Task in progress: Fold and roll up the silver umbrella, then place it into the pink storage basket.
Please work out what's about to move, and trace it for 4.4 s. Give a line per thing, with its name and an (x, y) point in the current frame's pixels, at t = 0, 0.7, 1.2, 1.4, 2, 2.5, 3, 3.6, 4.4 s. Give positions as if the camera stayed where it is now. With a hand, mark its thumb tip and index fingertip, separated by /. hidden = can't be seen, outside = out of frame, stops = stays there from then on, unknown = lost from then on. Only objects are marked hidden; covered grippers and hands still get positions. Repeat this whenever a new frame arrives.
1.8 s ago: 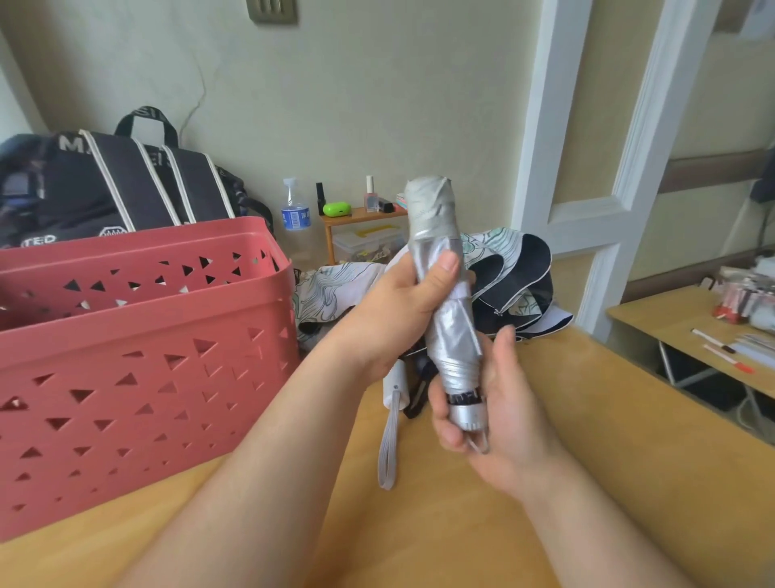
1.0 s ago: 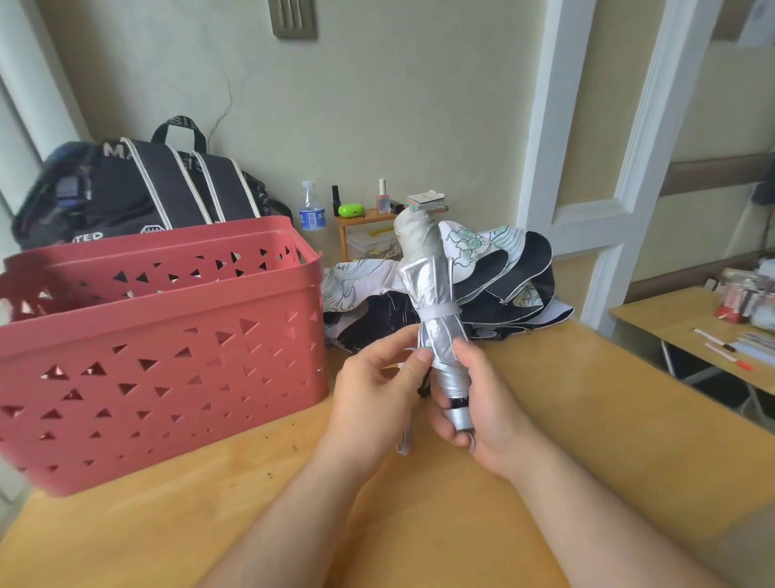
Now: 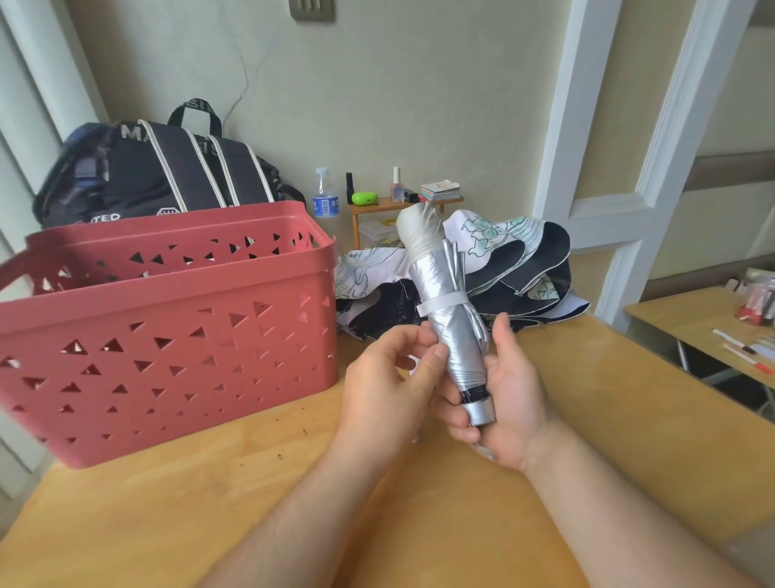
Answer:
silver folding umbrella: (447, 310) (441, 304) (431, 311) (426, 311) (433, 310) (416, 325) (419, 321) (432, 312) (425, 312)
left hand: (441, 344)/(437, 344) (443, 343)/(446, 354) (430, 347)/(436, 371) (425, 325)/(424, 342) (411, 308)/(412, 309) (388, 315)/(398, 332) (386, 312)/(396, 331) (439, 344)/(435, 370) (424, 328)/(428, 352)
right hand: (495, 311)/(412, 338) (464, 323)/(423, 341) (452, 331)/(425, 345) (444, 331)/(428, 356) (458, 326)/(433, 361) (438, 338)/(430, 377) (444, 337)/(427, 367) (451, 325)/(431, 359) (465, 326)/(424, 349)

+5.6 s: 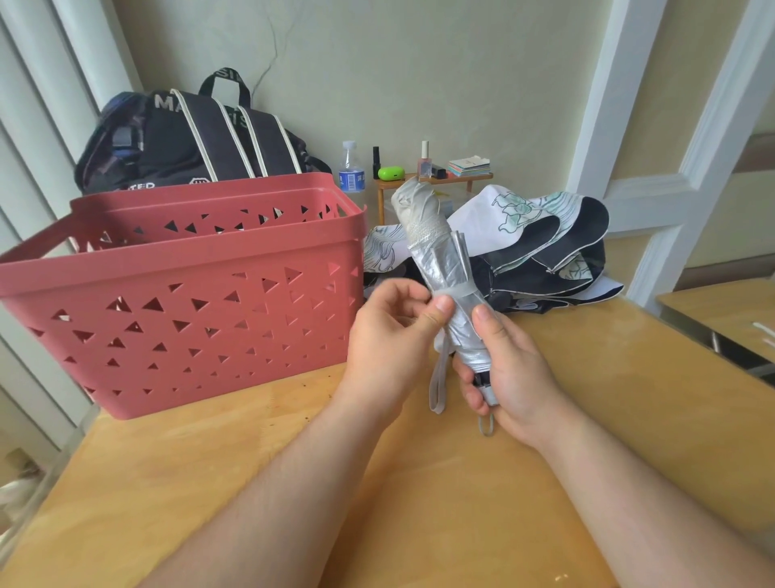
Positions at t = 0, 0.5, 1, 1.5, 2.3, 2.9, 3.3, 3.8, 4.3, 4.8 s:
silver folding umbrella: (453, 289) (439, 300) (465, 272) (468, 278) (452, 286) (445, 294) (456, 279) (467, 277) stops
left hand: (443, 296)/(434, 303) (400, 280)/(417, 293) (473, 310)/(470, 329) (463, 319)/(467, 343) (427, 271)/(424, 282) (407, 282)/(404, 289) (464, 310)/(452, 319) (472, 315)/(453, 330) stops
right hand: (477, 306)/(449, 331) (468, 314)/(445, 346) (503, 299)/(463, 304) (512, 289)/(455, 324) (453, 326)/(454, 338) (435, 338)/(450, 335) (477, 302)/(453, 302) (487, 300)/(453, 306) (483, 296)/(447, 311) (498, 298)/(453, 313)

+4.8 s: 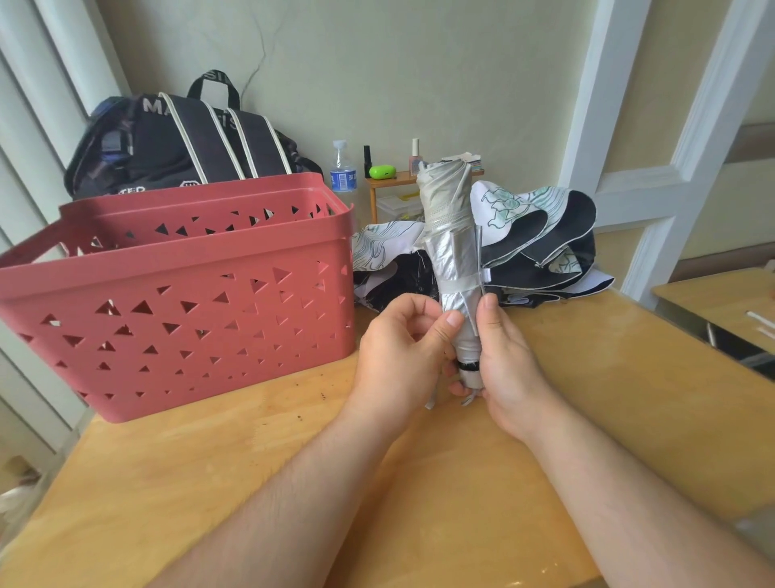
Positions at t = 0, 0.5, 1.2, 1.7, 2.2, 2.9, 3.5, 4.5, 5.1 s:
silver folding umbrella: (457, 274) (458, 274) (437, 289) (436, 286) (436, 276) (442, 281) (439, 283) (471, 273) (465, 267)
left hand: (459, 312)/(444, 323) (454, 310)/(444, 321) (414, 271)/(411, 283) (400, 277)/(396, 289) (440, 297)/(431, 317) (454, 309)/(450, 335) (424, 293)/(430, 324) (445, 239)/(446, 255) (469, 241)/(447, 259)
right hand: (485, 293)/(442, 309) (467, 296)/(440, 320) (429, 338)/(437, 336) (420, 340)/(436, 324) (462, 302)/(436, 312) (496, 290)/(437, 310) (445, 308)/(433, 321) (493, 289)/(453, 314) (469, 301)/(452, 296)

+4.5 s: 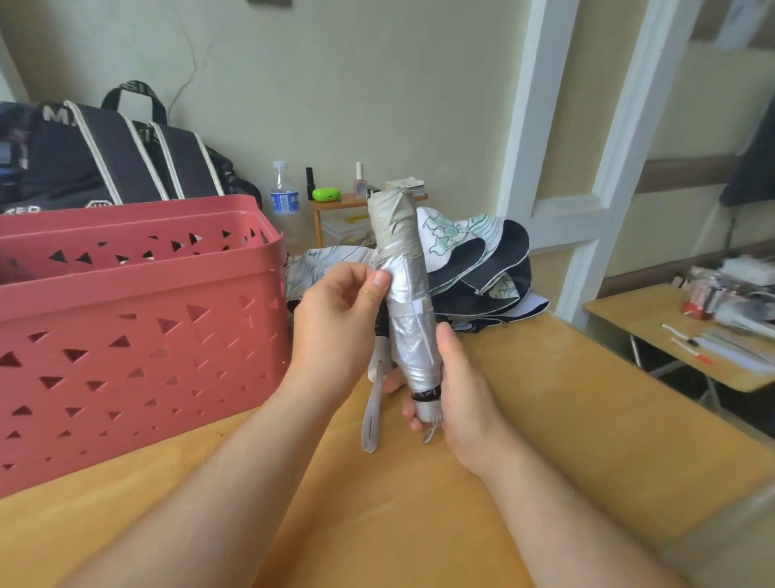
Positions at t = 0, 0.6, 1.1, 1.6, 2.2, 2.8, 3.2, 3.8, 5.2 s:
silver folding umbrella: (409, 306) (403, 299) (420, 304) (404, 303) (403, 307) (393, 308) (384, 308) (399, 306) outside
left hand: (381, 270)/(384, 286) (405, 274)/(384, 291) (410, 318)/(399, 352) (408, 327)/(402, 354) (364, 299)/(374, 338) (368, 292)/(376, 304) (348, 285)/(359, 294) (371, 280)/(373, 287) outside
right hand: (432, 321)/(392, 348) (407, 336)/(391, 330) (437, 328)/(397, 328) (420, 330)/(404, 311) (400, 336)/(388, 352) (389, 356)/(394, 357) (379, 358)/(392, 325) (407, 331)/(394, 359) (164, 91)/(127, 29)

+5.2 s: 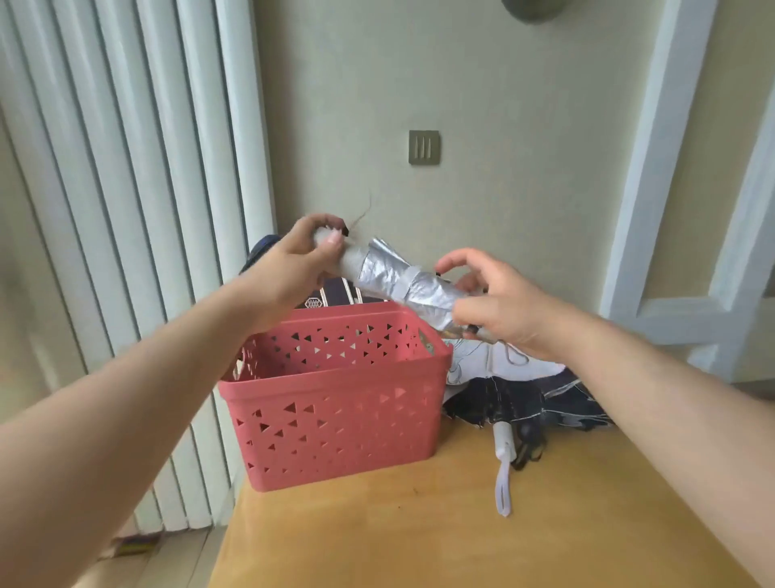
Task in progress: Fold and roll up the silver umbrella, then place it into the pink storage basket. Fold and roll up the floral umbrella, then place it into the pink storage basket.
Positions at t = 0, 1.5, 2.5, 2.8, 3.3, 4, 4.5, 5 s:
silver folding umbrella: (402, 281) (333, 387) hidden hidden hidden hidden hidden hidden
floral folding umbrella: (509, 378) (509, 378) (509, 378) (563, 368) (565, 351) (774, 340) outside (695, 530)
left hand: (344, 234)/(347, 229) (298, 373)/(291, 379) (532, 413)/(535, 399) (524, 439)/(487, 435) (516, 418)/(499, 419) (574, 415)/(578, 417) (535, 340)/(550, 346) (553, 346)/(546, 339)
right hand: (459, 315)/(435, 278) (368, 361)/(367, 362) (624, 406)/(610, 399) (544, 444)/(537, 433) (536, 412)/(525, 399) (753, 354)/(759, 355) outside (692, 455)/(710, 464)

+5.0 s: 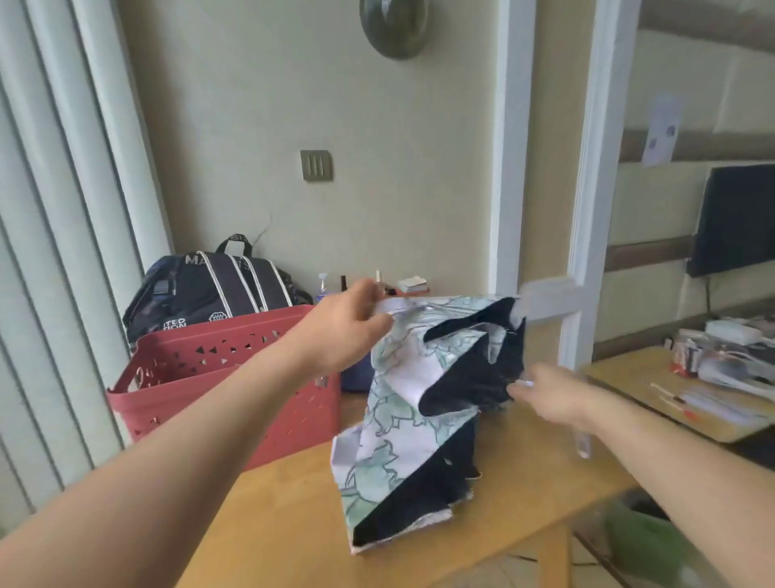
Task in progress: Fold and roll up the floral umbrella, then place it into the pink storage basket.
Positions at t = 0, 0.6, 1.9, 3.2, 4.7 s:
floral folding umbrella: (424, 400) (416, 452) (458, 429) (457, 381) (455, 428)
left hand: (385, 314)/(383, 310) (360, 360)/(365, 366) (401, 486)/(437, 459) (401, 333)/(409, 346) (418, 495)/(404, 477)
right hand: (508, 385)/(521, 389) (521, 443)/(477, 375) (531, 421)/(541, 407) (489, 353)/(474, 345) (493, 540)/(491, 508)

